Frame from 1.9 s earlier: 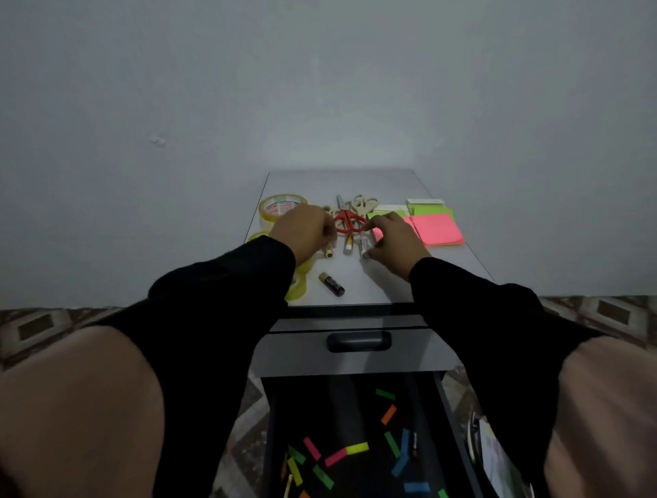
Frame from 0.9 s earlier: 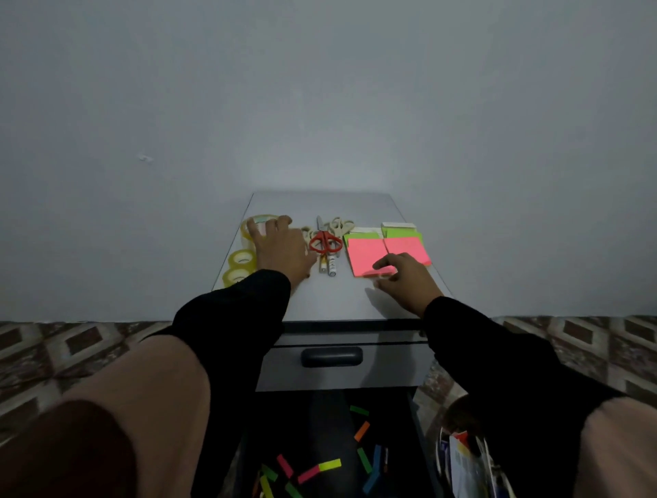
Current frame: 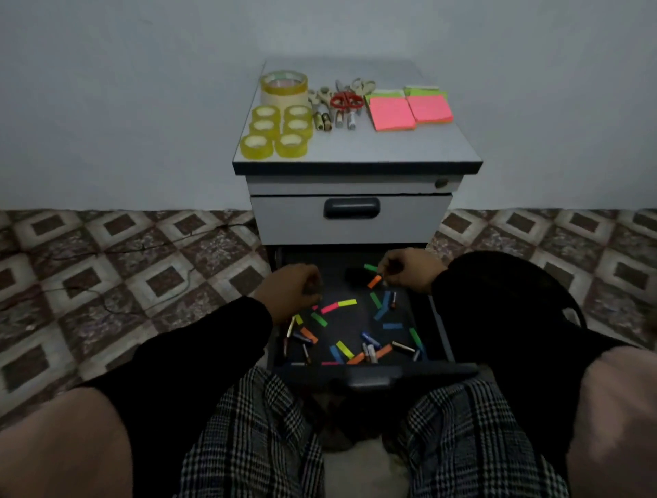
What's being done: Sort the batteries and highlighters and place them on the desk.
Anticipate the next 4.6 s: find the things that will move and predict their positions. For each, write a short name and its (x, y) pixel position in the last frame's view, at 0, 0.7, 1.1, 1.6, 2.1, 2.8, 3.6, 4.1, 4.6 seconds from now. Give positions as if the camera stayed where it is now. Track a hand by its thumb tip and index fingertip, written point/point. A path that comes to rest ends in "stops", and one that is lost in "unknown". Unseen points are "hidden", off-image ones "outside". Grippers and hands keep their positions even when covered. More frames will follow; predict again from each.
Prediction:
bunch of blue batteries: (302, 338) (302, 338) hidden hidden hidden (315, 341) (312, 324) (322, 231) (334, 127)
bunch of white and blue batteries: (370, 351) (370, 351) (370, 351) (371, 356) (372, 345) (373, 338) (368, 316) (366, 225) (368, 121)
left hand: (320, 294)/(318, 281) (306, 306)/(308, 302) (309, 330)/(311, 331) (305, 328)/(309, 324) (305, 342)/(310, 340) (315, 349)/(321, 326) (314, 330)/(318, 308) (321, 244)/(325, 223) (336, 135)/(340, 112)
right hand: (387, 279)/(382, 272) (377, 334)/(367, 335) (372, 336)/(366, 335) (366, 349)/(373, 344) (377, 333)/(374, 319) (371, 346)/(362, 325) (373, 323)/(360, 309) (365, 239)/(353, 214) (365, 137)/(357, 117)

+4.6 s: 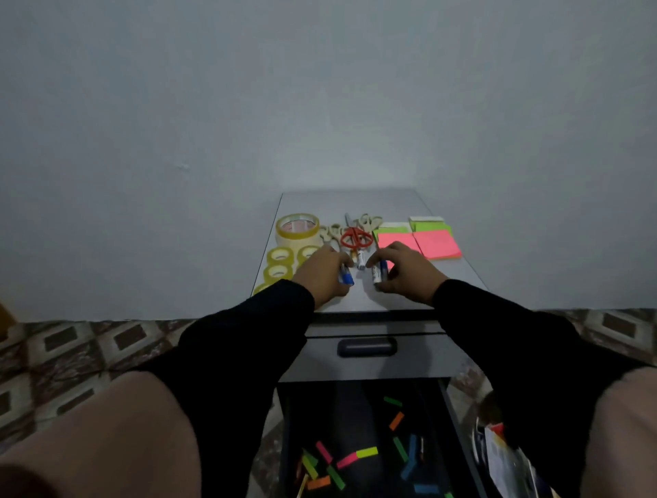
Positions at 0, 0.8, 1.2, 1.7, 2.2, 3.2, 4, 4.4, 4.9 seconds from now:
bunch of blue batteries: (346, 275) (358, 264) stops
bunch of white and blue batteries: (379, 271) (372, 256) stops
bunch of gold and orange batteries: (302, 483) (302, 483) (302, 483) (302, 483) (302, 483) hidden hidden hidden (324, 488)
bunch of silver and blue batteries: outside outside outside outside outside outside hidden hidden (424, 497)
left hand: (348, 284)/(351, 260) (355, 265)/(359, 238) (362, 277)/(361, 242) (355, 392)/(352, 348) (321, 482)/(321, 446) (316, 469)/(314, 442) (322, 484)/(330, 450) outside/(329, 462) (322, 485)/(328, 462)
right hand: (376, 285)/(368, 264) (378, 263)/(372, 233) (385, 272)/(377, 246) (406, 378)/(395, 352) (420, 468)/(405, 448) (437, 480)/(437, 469) (437, 493)/(439, 490) outside/(432, 478) (428, 494)/(408, 460)

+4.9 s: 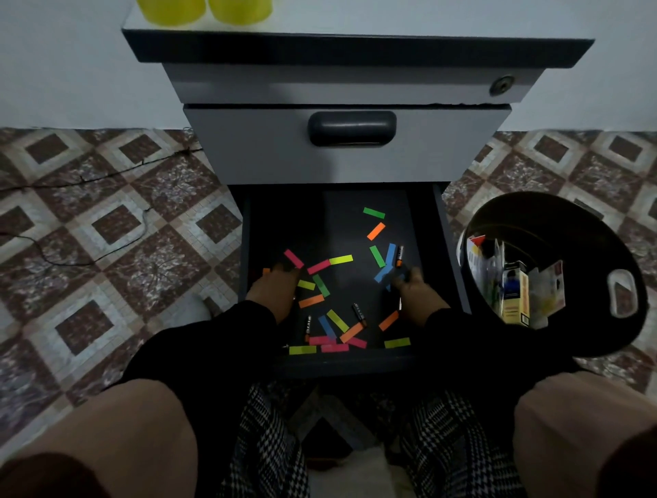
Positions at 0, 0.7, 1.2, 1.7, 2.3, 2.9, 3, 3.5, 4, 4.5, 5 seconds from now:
bunch of gold and orange batteries: (295, 293) (299, 283) (303, 274) (322, 118) outside outside outside outside outside outside hidden
bunch of silver and blue batteries: (398, 298) (394, 299) (381, 275) (393, 110) outside outside outside outside outside outside hidden
left hand: (292, 290)/(298, 271) (294, 289)/(305, 266) (310, 289)/(307, 262) (325, 139)/(335, 99) outside outside outside (339, 45)/(332, 1) (309, 242)/(308, 210) (284, 289)/(287, 276) (272, 310)/(280, 295)
right hand: (402, 296)/(384, 269) (395, 292)/(379, 268) (389, 274)/(365, 247) (388, 138)/(372, 91) outside outside outside (382, 38)/outside (409, 230)/(404, 203) (400, 284)/(394, 271) (397, 295)/(396, 276)

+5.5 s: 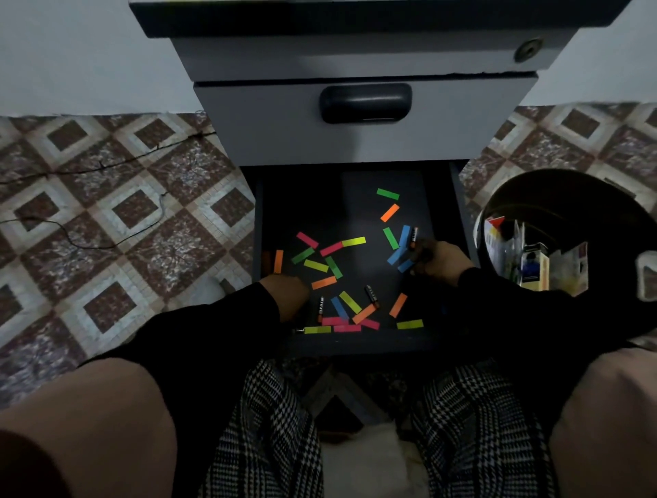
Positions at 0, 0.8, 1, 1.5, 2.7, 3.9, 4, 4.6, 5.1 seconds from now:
orange and black batteries: (266, 263) (266, 263) (266, 263) (266, 263) hidden (310, 66) outside outside outside
bunch of white and brown batteries: hidden (309, 290) (307, 295) (334, 294) (339, 295) (377, 61) outside outside outside
left hand: (299, 299)/(296, 294) (307, 289)/(306, 266) (308, 285)/(303, 266) (317, 292)/(318, 269) (300, 249)/(300, 231) (325, 84)/(310, 17) (337, 6)/outside outside outside
right hand: (415, 271)/(413, 252) (420, 263)/(414, 255) (417, 266)/(413, 256) (399, 272)/(402, 259) (343, 304)/(328, 274) (374, 89)/(359, 22) (381, 9)/outside outside outside

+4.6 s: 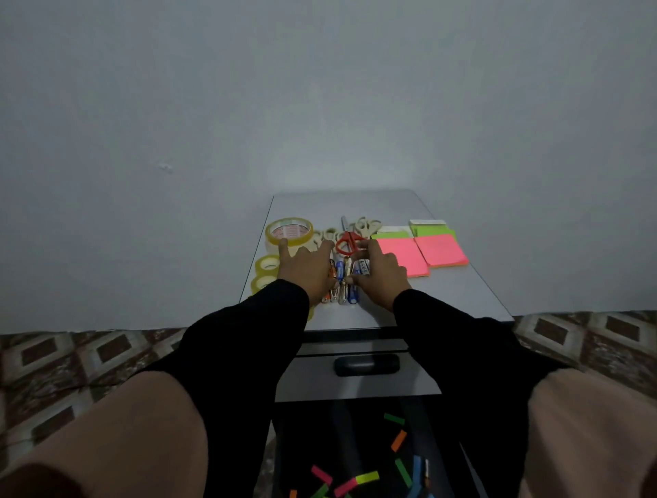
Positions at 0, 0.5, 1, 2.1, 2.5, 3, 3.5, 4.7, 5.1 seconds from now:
slim silver and orange battery: hidden hidden hidden hidden hidden hidden outside (324, 477) (317, 465)
left hand: (334, 272)/(331, 240) (337, 273)/(328, 244) (341, 269)/(332, 239) outside/(329, 484) outside/(323, 497) outside outside (325, 484)/(323, 468) (318, 477)/(317, 461)
right hand: (348, 275)/(358, 245) (354, 273)/(359, 241) (361, 270)/(371, 239) (425, 497)/(419, 476) outside outside outside (430, 472)/(429, 453) (392, 480)/(390, 481)

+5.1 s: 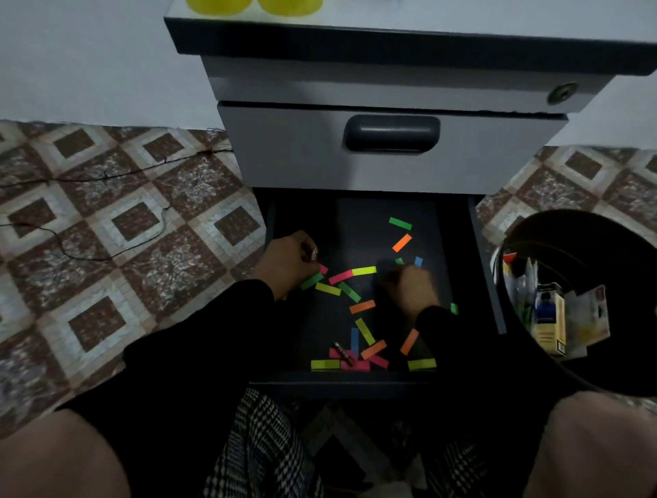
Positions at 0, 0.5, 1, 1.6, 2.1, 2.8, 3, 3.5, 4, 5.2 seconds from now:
slim silver and orange battery: (313, 254) (320, 271) (332, 261) (379, 103) outside outside outside outside outside hidden
bunch of black orange-tipped batteries: hidden hidden (378, 312) (457, 89) outside outside outside outside outside hidden
left hand: (314, 264)/(313, 251) (319, 278)/(319, 268) (330, 273)/(330, 264) (378, 106)/(385, 96) outside outside outside (347, 66)/(353, 60) (311, 264)/(312, 259) (312, 333)/(307, 323)
right hand: (391, 274)/(388, 276) (345, 320)/(336, 308) (385, 292)/(376, 290) (456, 76)/(466, 38) outside outside outside (500, 32)/(509, 23) (442, 258)/(451, 246) (433, 316)/(440, 309)

